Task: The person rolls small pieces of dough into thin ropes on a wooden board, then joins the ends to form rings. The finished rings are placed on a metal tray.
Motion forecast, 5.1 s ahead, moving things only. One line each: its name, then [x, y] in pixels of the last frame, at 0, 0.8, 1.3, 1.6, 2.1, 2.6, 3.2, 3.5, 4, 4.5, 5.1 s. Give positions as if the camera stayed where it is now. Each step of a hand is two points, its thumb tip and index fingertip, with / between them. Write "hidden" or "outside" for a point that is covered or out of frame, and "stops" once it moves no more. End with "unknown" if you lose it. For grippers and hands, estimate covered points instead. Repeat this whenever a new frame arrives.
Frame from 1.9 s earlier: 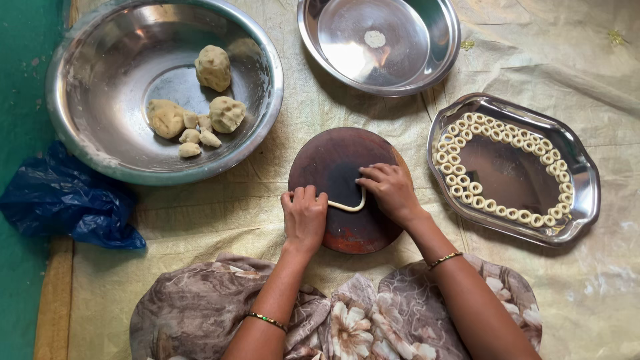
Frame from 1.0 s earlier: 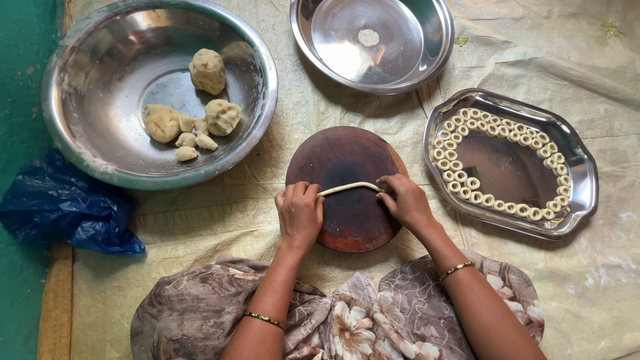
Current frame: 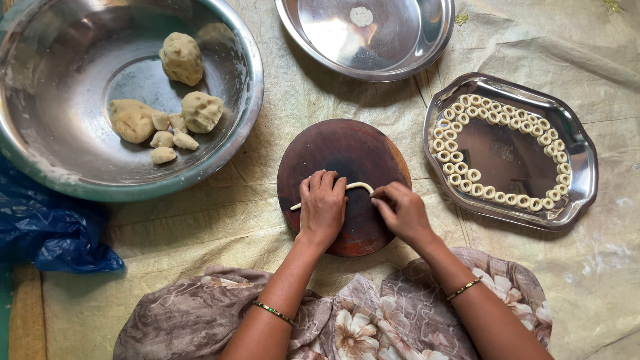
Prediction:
left hand: [344, 199]/[343, 180] [340, 199]/[339, 186] [340, 199]/[335, 190] [338, 198]/[336, 192] [337, 194]/[336, 191] [338, 193]/[336, 191] [338, 196]/[335, 192] [335, 193]/[334, 193] [335, 193]/[335, 192] [350, 195]/[346, 188] [347, 196]/[346, 191]
right hand: [376, 202]/[376, 196] [391, 191]/[382, 184] [373, 203]/[366, 199] [361, 205]/[365, 199] [352, 200]/[361, 198] [348, 194]/[355, 189] [352, 193]/[354, 190] [353, 195]/[359, 193] [355, 191]/[351, 184] [356, 192]/[353, 183] [362, 187]/[361, 184]

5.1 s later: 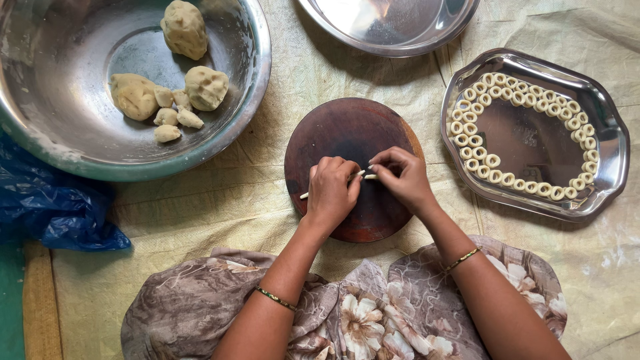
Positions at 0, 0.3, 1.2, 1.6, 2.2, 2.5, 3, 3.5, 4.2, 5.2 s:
long dough rope: [359, 174] [355, 154] [352, 153] [353, 167] [339, 151] [324, 144] [310, 140] stops
short dough rope / ring: [372, 176] [382, 165] [379, 162] [373, 174] [368, 184] [375, 185] hidden hidden [353, 201] hidden
left hand: [359, 177]/[358, 171] [356, 175]/[352, 153] [353, 154]/[355, 145] [359, 170]/[351, 158] [330, 152]/[329, 150] [318, 154]/[317, 143] [301, 156]/[299, 143] [297, 138]/[295, 127] [299, 136]/[301, 130] [302, 135]/[304, 129]
right hand: [375, 168]/[374, 165] [392, 154]/[390, 148] [402, 151]/[396, 143] [375, 180]/[375, 172] [376, 185]/[378, 176] [378, 171]/[386, 158] [338, 201]/[352, 158] [347, 141]/[369, 102] [343, 210]/[360, 168] [328, 188]/[341, 145]

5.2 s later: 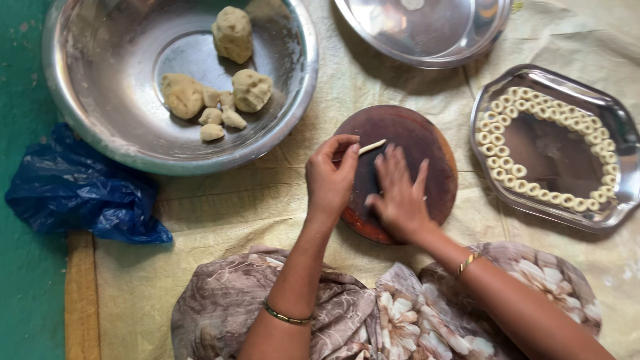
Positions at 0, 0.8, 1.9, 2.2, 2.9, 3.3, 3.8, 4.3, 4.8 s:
short dough rope / ring: hidden [407, 154] [386, 179] [399, 159] [388, 192] [392, 163] [403, 209] [415, 205] [417, 204]
left hand: [356, 146]/[356, 140] [361, 146]/[361, 139] [353, 150]/[351, 142] [359, 153]/[357, 143] [359, 156]/[357, 147] [363, 154]/[361, 144] [374, 165]/[373, 156] [396, 203]/[398, 204] [402, 201]/[404, 200]
right hand: [368, 198]/[382, 156] [403, 110]/[427, 76] [385, 171]/[404, 138] [397, 119]/[419, 84] [376, 196]/[391, 157] [386, 135]/[406, 95] [408, 208]/[418, 172] [428, 213]/[430, 201] [432, 208]/[433, 201]

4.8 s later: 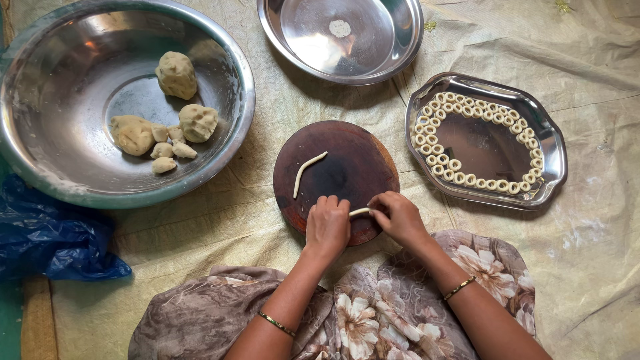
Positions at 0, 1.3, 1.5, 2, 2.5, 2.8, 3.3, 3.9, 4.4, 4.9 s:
short dough rope / ring: [358, 211] [353, 197] [352, 194] [346, 191] [348, 196] [345, 198] [343, 199] [326, 193] [327, 192] [337, 193]
left hand: [342, 210]/[344, 209] [341, 182]/[335, 171] [339, 179]/[340, 177] [340, 182]/[344, 178] [345, 190]/[335, 171] [354, 199]/[344, 173] [354, 201]/[348, 180] [320, 185]/[321, 174] [319, 186]/[321, 174] [334, 187]/[334, 175]
right hand: [373, 212]/[373, 206] [368, 185]/[368, 175] [368, 183]/[366, 177] [355, 192]/[351, 189] [362, 189]/[364, 175] [362, 196]/[361, 183] [363, 190]/[367, 177] [341, 195]/[342, 188] [351, 191]/[347, 187] [346, 189]/[348, 183]

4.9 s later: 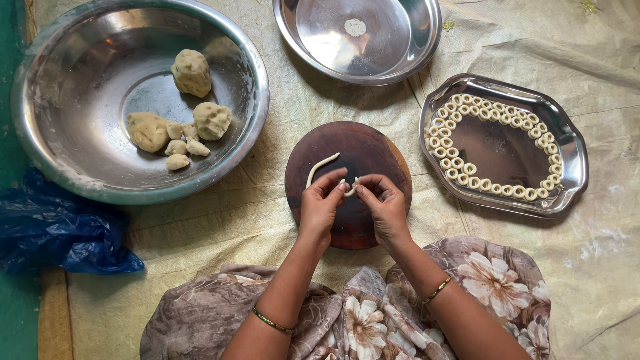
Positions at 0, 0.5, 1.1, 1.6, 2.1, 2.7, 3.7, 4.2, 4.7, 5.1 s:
left hand: [346, 185]/[347, 173] [342, 182]/[345, 179] [346, 187]/[347, 184] [339, 185]/[344, 184] [352, 196]/[350, 203] [339, 182]/[345, 188] [348, 192]/[348, 190] [353, 193]/[354, 196] stops
right hand: [358, 187]/[360, 181] [354, 191]/[351, 190] [356, 193]/[356, 182] [355, 197]/[354, 192] [359, 198]/[351, 195] [373, 184]/[367, 179] [360, 193]/[359, 181] [361, 195]/[354, 187] [365, 190]/[357, 185] [368, 192]/[367, 176]

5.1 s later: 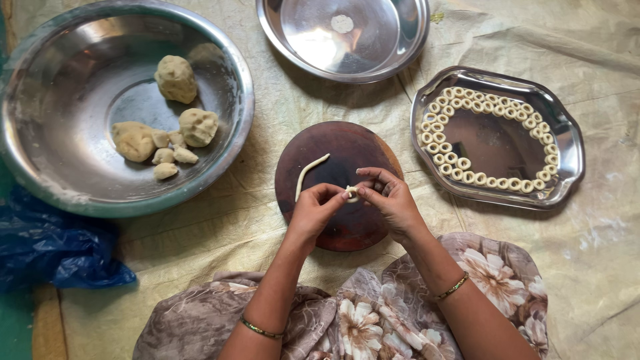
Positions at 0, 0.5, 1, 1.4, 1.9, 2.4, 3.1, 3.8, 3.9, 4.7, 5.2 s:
short dough rope / ring: [351, 194] [488, 157] [486, 167] [482, 168] [481, 168] [473, 167] stops
tiny dough scrap: [350, 191] [350, 191] [350, 191] [350, 191] [350, 191] [350, 191] [328, 158] [324, 156] [325, 154] [332, 181] [329, 177]
left hand: [345, 194]/[346, 195] [345, 194]/[345, 190] [345, 194]/[346, 191] [347, 194]/[348, 191] [345, 195]/[346, 190] [307, 174]/[308, 172] [285, 166]/[287, 160] stops
right hand: [360, 189]/[359, 173] [495, 156]/[502, 149] [495, 163]/[496, 160] [490, 164]/[491, 161] [494, 166]/[491, 160] [395, 152]/[395, 153] [333, 163]/[334, 159] [326, 157]/[328, 150] [328, 156]/[327, 151] [332, 190]/[325, 175] [326, 152]/[330, 138]

